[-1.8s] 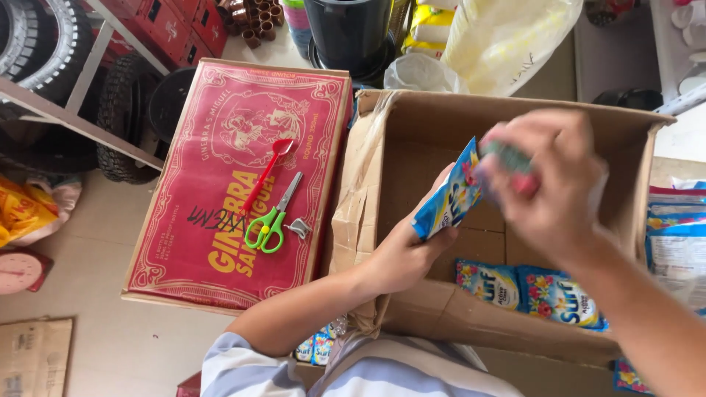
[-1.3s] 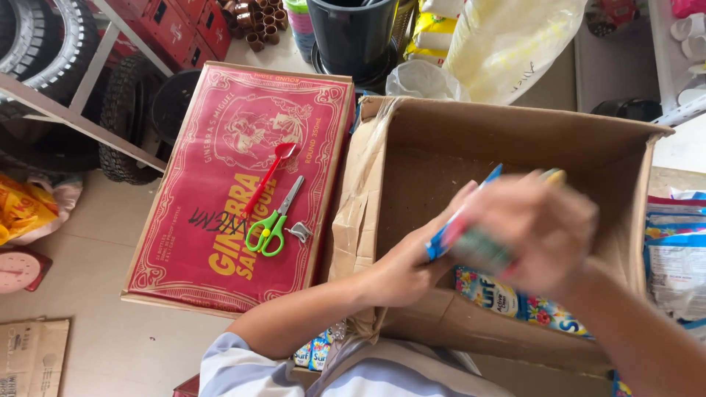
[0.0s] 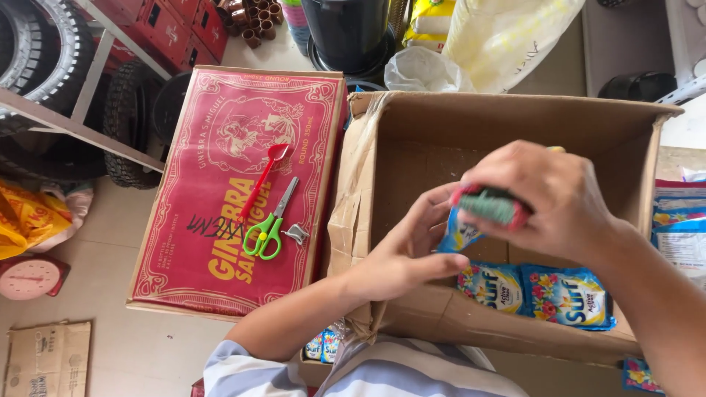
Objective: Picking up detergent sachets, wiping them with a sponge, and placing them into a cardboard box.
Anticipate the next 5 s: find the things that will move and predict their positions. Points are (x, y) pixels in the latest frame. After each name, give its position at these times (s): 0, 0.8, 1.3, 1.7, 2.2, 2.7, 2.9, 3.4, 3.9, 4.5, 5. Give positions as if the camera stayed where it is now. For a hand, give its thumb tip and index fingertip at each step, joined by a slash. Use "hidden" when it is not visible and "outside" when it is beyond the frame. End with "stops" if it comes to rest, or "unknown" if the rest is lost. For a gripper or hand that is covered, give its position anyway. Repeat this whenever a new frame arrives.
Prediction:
blue Surf detergent sachet: (461, 229) (469, 221) (451, 209) (469, 205) (478, 196) (429, 234) (449, 214) (453, 223) (451, 194) (429, 200) (428, 202)
multicolored sponge cloth: (493, 207) (513, 155) (544, 152) (521, 185) (519, 194) (461, 222) (524, 170) (439, 242) (429, 271) (471, 178) (443, 217)
left hand: (457, 260)/(464, 189) (454, 245)/(475, 200) (448, 230)/(460, 196) (453, 253)/(446, 167) (445, 213)/(436, 181) (457, 255)/(474, 237) (453, 239)/(460, 171) (453, 242)/(474, 219) (451, 246)/(465, 215) (439, 230)/(452, 188) (402, 191)/(461, 198)
right hand: (459, 215)/(464, 185) (479, 152)/(499, 122) (519, 134)/(531, 112) (491, 170)/(503, 145) (481, 189)/(505, 163) (436, 232)/(441, 184) (477, 172)/(493, 144) (429, 228)/(425, 206) (419, 254)/(422, 220) (453, 177)/(461, 148) (437, 214)/(432, 178)

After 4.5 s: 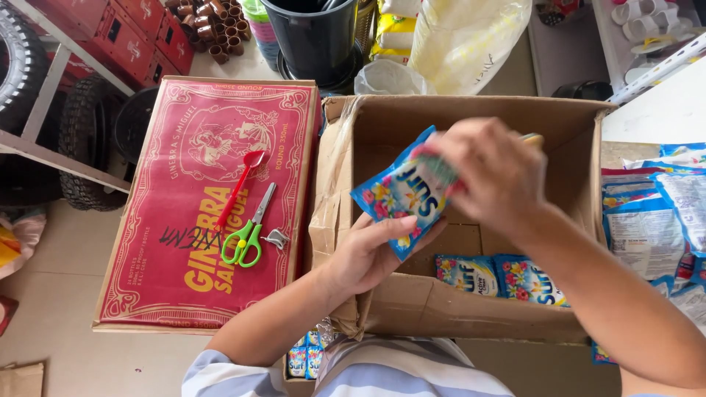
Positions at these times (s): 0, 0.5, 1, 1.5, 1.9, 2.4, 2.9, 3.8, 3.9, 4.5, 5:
blue Surf detergent sachet: (406, 196) (405, 197) (428, 200) (419, 232) (429, 230) (433, 217) (422, 210) (407, 198) (404, 195) (406, 186) (412, 213)
multicolored sponge cloth: (443, 172) (421, 209) (492, 139) (457, 227) (457, 197) (474, 164) (463, 199) (509, 162) (480, 207) (492, 192) (418, 209)
left hand: (417, 223)/(427, 183) (380, 188)/(436, 192) (396, 213)/(436, 166) (430, 254)/(440, 190) (418, 245)/(436, 212) (421, 233)/(432, 181) (418, 228)/(427, 176) (403, 203)/(400, 160) (402, 202)/(401, 165) (419, 221)/(408, 161) (425, 243)/(422, 174)
right hand: (428, 172)/(433, 144) (415, 206)/(408, 173) (474, 127)/(491, 108) (426, 230)/(426, 194) (426, 185)/(434, 162) (441, 162)/(455, 138) (423, 194)/(428, 183) (481, 137)/(475, 118) (444, 188)/(433, 157) (457, 196)/(464, 173) (394, 201)/(394, 191)

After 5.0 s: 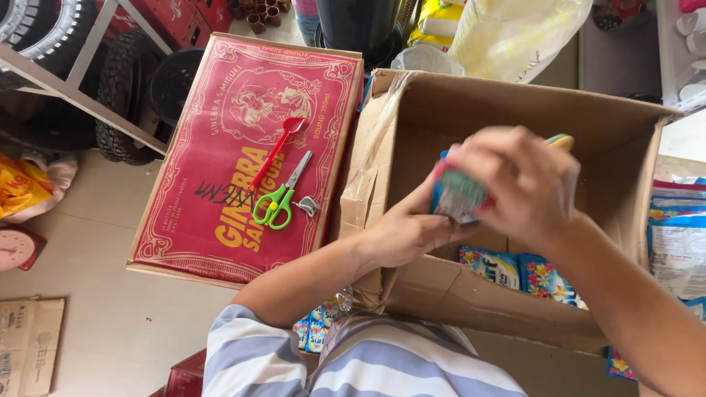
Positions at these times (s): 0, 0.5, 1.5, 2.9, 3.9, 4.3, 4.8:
blue Surf detergent sachet: (450, 196) (464, 200) (460, 203) (445, 219) (459, 206) (473, 198) (479, 196)
multicolored sponge cloth: (466, 187) (485, 177) (498, 187) (455, 208) (514, 175) (532, 177) (527, 151)
left hand: (461, 227)/(466, 159) (474, 234)/(491, 195) (454, 233)/(488, 206) (462, 218)/(483, 186) (456, 248)/(477, 157) (466, 221)/(486, 162) (464, 215)/(483, 166)
right hand: (442, 178)/(443, 167) (462, 170)/(472, 140) (472, 179)/(481, 159) (451, 192)/(454, 166) (489, 159)/(490, 147) (499, 170)/(510, 150) (498, 145)/(517, 122)

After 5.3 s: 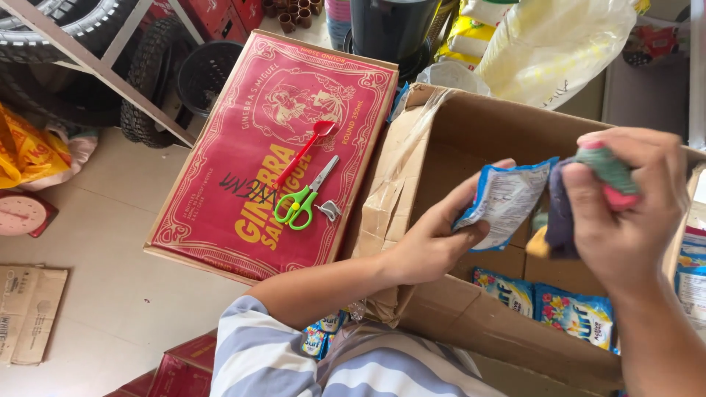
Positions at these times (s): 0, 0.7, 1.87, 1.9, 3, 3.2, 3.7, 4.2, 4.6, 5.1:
blue Surf detergent sachet: (505, 203) (473, 236) (482, 194) (481, 197) (478, 234) (479, 227) (522, 196) (478, 231) (491, 217) (509, 220)
multicolored sponge cloth: (582, 193) (494, 214) (549, 222) (538, 228) (518, 236) (520, 218) (477, 266) (516, 233) (537, 197) (595, 176)
left hand: (492, 227)/(507, 169) (476, 234)/(490, 222) (482, 202)/(499, 164) (483, 204)/(501, 166) (499, 256)/(523, 186) (485, 243)/(514, 175) (490, 254)/(525, 175) (499, 247)/(526, 178) (490, 243)/(523, 168) (492, 248)/(526, 184)
right hand: (571, 162)/(581, 146) (487, 188)/(489, 171) (535, 189)/(533, 150) (520, 197)/(514, 159) (492, 224)/(509, 194) (487, 226)/(495, 190) (461, 259)/(463, 221) (495, 214)/(502, 196) (513, 197)/(527, 167) (554, 173)/(569, 153)

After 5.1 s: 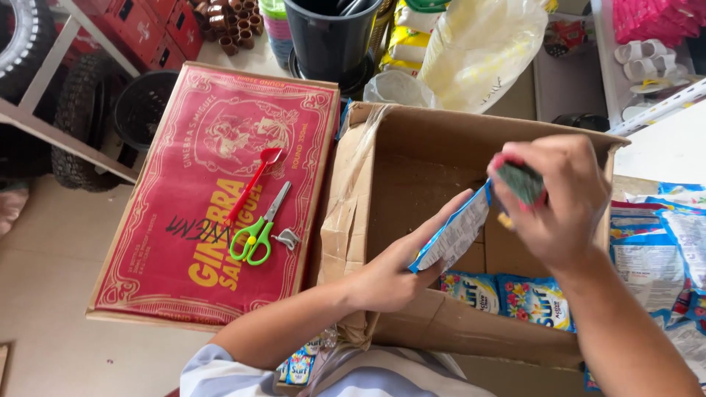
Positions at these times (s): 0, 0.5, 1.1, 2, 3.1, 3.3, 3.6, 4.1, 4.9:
blue Surf detergent sachet: (455, 232) (438, 214) (452, 229) (444, 220) (437, 230) (438, 242) (459, 235) (445, 226) (457, 232)
multicolored sponge cloth: (518, 183) (539, 184) (456, 273) (443, 280) (476, 224) (475, 239) (470, 294) (485, 252) (528, 186)
left hand: (444, 260)/(463, 195) (443, 259)/(448, 178) (438, 276)/(467, 225) (447, 259)/(459, 204) (455, 307)/(448, 189) (457, 283)/(447, 203) (440, 280)/(464, 215) (422, 273)/(453, 203) (421, 286)/(459, 206)
right hand: (484, 184)/(494, 164) (522, 152)/(532, 131) (444, 277)/(421, 250) (451, 247)/(433, 244) (451, 216)/(453, 190) (448, 236)/(447, 208) (429, 277)/(441, 254) (454, 242)/(463, 214) (503, 172)/(519, 155)

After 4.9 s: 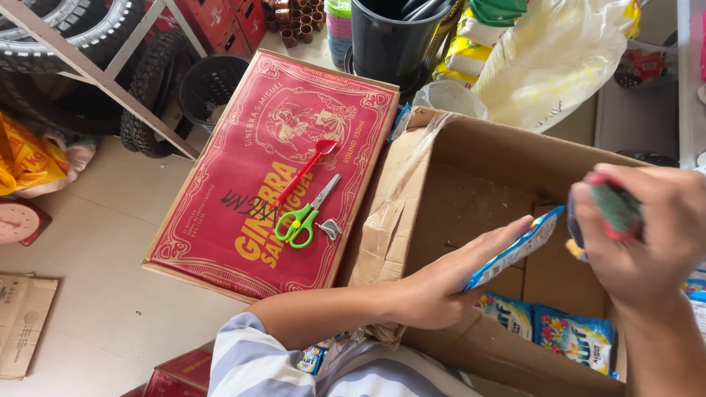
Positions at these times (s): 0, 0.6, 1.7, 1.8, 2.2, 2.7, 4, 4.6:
blue Surf detergent sachet: (515, 248) (503, 237) (487, 257) (511, 235) (515, 235) (504, 247) (497, 242) (473, 258)
multicolored sponge cloth: (604, 212) (546, 269) (517, 259) (565, 217) (585, 201) (582, 245) (558, 277) (507, 239)
left hand: (467, 296)/(523, 221) (468, 283)/(513, 215) (488, 281)/(517, 267) (490, 275)/(522, 237) (487, 279)/(518, 223) (486, 272)/(520, 216) (487, 258)/(525, 215) (479, 223)/(507, 209)
right hand: (579, 194)/(600, 179) (514, 255)/(530, 229) (504, 242)/(505, 209) (537, 202)/(555, 181) (570, 187)/(589, 164) (539, 240)/(550, 218) (520, 248)/(539, 226) (474, 238)/(491, 210)

